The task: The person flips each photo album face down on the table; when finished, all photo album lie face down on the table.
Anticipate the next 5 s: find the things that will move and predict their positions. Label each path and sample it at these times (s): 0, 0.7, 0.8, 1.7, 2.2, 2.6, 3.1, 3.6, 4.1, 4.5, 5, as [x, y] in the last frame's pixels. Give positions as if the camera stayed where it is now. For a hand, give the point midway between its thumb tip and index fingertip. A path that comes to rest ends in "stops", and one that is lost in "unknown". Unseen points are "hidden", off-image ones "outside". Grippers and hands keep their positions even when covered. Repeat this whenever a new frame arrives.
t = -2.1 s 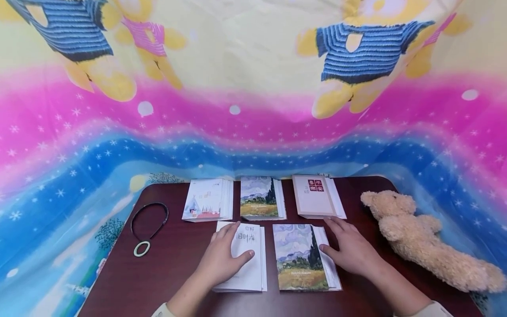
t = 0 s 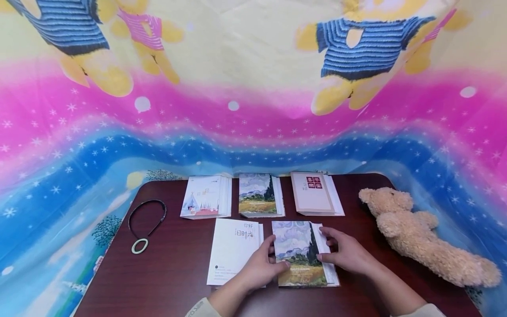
photo album with landscape painting cover: [303, 254] [305, 252] [305, 253] [303, 248] [301, 246] [299, 245] [298, 245] [299, 244] [299, 243] [302, 242] [308, 241]
left hand: [284, 251] [287, 250] [287, 250] [292, 246] [293, 242] [294, 241] [297, 240] [298, 239] [301, 239] [304, 239] [308, 241]
right hand: [321, 244] [320, 244] [320, 245] [313, 245] [309, 243] [307, 243] [304, 240] [303, 234] [305, 232] [307, 232] [316, 228]

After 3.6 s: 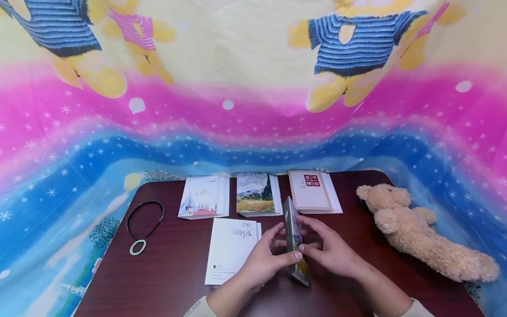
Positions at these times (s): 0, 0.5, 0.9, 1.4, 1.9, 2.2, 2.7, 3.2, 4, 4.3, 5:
photo album with landscape painting cover: [295, 242] [295, 241] [298, 240] [305, 239] [310, 240] [312, 241] [314, 243] [316, 245] stops
left hand: [295, 237] [298, 237] [300, 237] [305, 239] [311, 243] [312, 245] [311, 246] [304, 250] [297, 253] stops
right hand: [300, 232] [302, 230] [303, 230] [312, 226] [321, 225] [325, 225] [333, 228] [338, 230] [343, 234] [343, 238] [341, 244]

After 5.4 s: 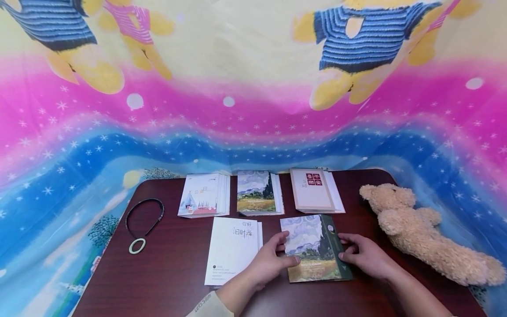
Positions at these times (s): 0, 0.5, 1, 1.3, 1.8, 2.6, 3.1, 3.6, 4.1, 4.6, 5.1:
left hand: [297, 248] [297, 246] [294, 246] [289, 245] [278, 243] [260, 240] [247, 242] [233, 244] [220, 245] [220, 250] [219, 250]
right hand: [342, 246] [341, 246] [333, 240] [326, 237] [308, 236] [277, 241] [265, 247] [257, 251] [254, 255] stops

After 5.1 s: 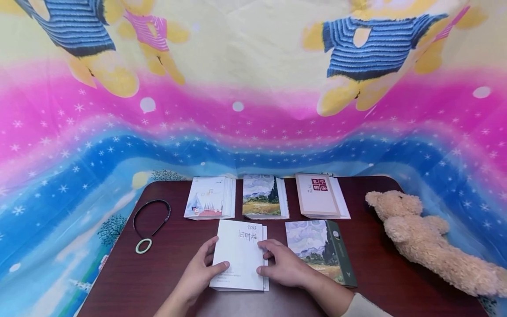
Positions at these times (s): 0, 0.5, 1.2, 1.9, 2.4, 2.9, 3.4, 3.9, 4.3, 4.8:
white photo album with black lettering: [240, 255] [240, 254] [241, 253] [241, 251] [241, 249] [237, 248] [237, 250] [238, 248] [241, 246] [247, 243]
left hand: [225, 251] [226, 248] [229, 246] [232, 247] [235, 246] [237, 243] [236, 242] [238, 241] [244, 241] [248, 241]
right hand: [260, 258] [260, 257] [259, 257] [257, 257] [256, 256] [253, 257] [252, 252] [250, 240] [251, 239] [254, 238]

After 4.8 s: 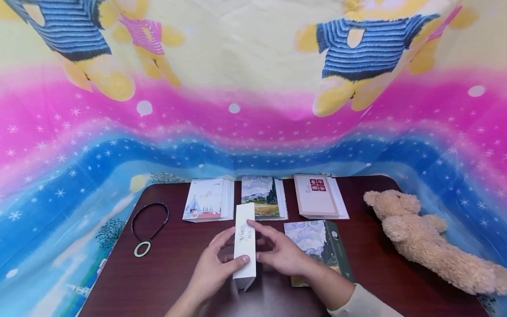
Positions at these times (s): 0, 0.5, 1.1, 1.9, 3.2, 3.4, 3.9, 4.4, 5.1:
white photo album with black lettering: [245, 245] [250, 246] [252, 250] [255, 256] [255, 258] [254, 258] [251, 258] stops
left hand: [246, 243] [248, 244] [255, 248] [259, 254] [243, 258] [241, 258] [237, 257] [236, 256] [234, 252]
right hand: [252, 239] [259, 236] [264, 240] [274, 246] [279, 251] [278, 252] [275, 255] [275, 255] [268, 249]

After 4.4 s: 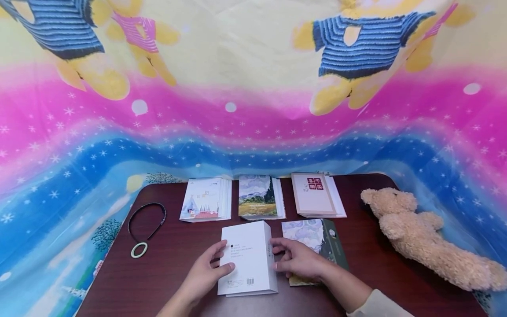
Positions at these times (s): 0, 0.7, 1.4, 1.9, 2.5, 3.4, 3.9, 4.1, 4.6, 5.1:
left hand: [233, 256] [231, 252] [222, 241] [210, 232] [195, 222] [187, 214] [187, 212] [188, 211] [189, 210] [185, 208]
right hand: [273, 255] [265, 249] [251, 235] [241, 223] [226, 211] [216, 200] [215, 204] [215, 205] stops

